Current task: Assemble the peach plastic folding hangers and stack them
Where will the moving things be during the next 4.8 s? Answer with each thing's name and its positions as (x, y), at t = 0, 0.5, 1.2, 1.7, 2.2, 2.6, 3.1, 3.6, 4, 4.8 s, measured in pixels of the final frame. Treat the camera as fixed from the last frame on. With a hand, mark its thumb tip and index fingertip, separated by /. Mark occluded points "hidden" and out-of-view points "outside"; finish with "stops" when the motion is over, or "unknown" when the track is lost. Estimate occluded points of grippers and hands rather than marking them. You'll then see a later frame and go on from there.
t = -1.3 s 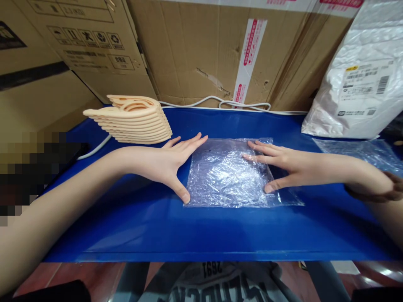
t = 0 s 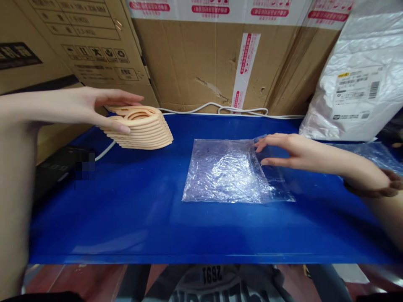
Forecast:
peach plastic folding hanger: (133, 115) (196, 129) (223, 154) (224, 156) (230, 159) (268, 129) (270, 156) (253, 157) (233, 156) (225, 154)
left hand: (132, 129)/(137, 100) (205, 151)/(203, 103) (219, 174)/(223, 132) (220, 173)/(223, 135) (224, 176)/(230, 138) (206, 158)/(216, 126) (191, 156)/(201, 142) (206, 175)/(201, 143) (208, 174)/(201, 141) (209, 164)/(204, 142)
right hand: (264, 165)/(255, 153) (255, 145)/(249, 134) (249, 153)/(246, 140) (249, 157)/(246, 142) (238, 182)/(235, 139) (270, 148)/(267, 112) (275, 167)/(262, 142) (267, 170)/(256, 140) (250, 165)/(243, 142) (250, 157)/(247, 137)

